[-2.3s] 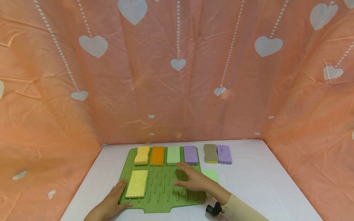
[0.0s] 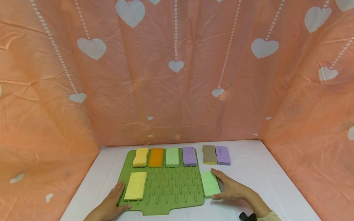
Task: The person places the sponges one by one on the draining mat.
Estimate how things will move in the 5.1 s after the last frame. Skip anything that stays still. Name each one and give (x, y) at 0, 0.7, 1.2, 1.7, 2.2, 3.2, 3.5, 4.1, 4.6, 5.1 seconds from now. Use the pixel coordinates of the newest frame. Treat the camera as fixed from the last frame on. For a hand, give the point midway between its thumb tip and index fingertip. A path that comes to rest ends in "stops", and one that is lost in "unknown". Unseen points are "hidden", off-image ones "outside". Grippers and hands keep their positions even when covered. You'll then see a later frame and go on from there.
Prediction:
light green sponge: (210, 184) (210, 183) (210, 184) (209, 179) (197, 178) (183, 182) (177, 183) (168, 184) (162, 184) (157, 184)
right hand: (210, 183) (211, 184) (211, 184) (210, 179) (199, 179) (184, 183) (178, 183) (169, 184) (163, 183) (158, 183)

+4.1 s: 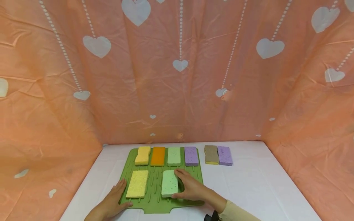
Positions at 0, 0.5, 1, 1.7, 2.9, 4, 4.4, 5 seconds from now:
light green sponge: (170, 183) (163, 183) (159, 182) stops
right hand: (170, 183) (164, 182) (159, 182) (156, 183) (157, 181) (176, 171) (185, 170) (197, 167)

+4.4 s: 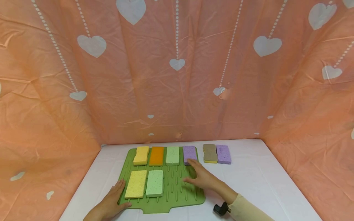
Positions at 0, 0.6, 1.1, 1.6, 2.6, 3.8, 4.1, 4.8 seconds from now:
right hand: (183, 169) (195, 167) (205, 164) (213, 158) (220, 154) (223, 156) (224, 155) (225, 154)

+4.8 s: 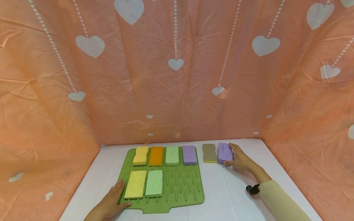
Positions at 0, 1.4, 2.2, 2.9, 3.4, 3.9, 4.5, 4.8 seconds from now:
purple sponge: (225, 153) (208, 163) (196, 169) (183, 176) (178, 180) (175, 181) stops
right hand: (225, 154) (208, 164) (196, 170) (183, 177) (177, 180) (173, 181) stops

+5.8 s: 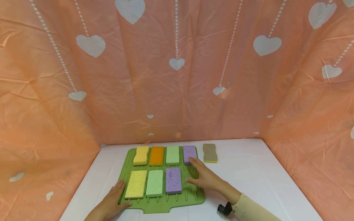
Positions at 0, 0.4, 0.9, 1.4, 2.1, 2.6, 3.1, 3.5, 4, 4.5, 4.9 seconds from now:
gray-topped yellow sponge: (210, 153) (210, 153) (210, 153) (210, 153) (210, 153) (210, 153) (210, 154) (211, 157) (209, 162) (205, 168) (199, 174)
right hand: (185, 169) (195, 161) (203, 155) (207, 151) (210, 151) (210, 152) (210, 153) (210, 155) (209, 161) (204, 167) (199, 173)

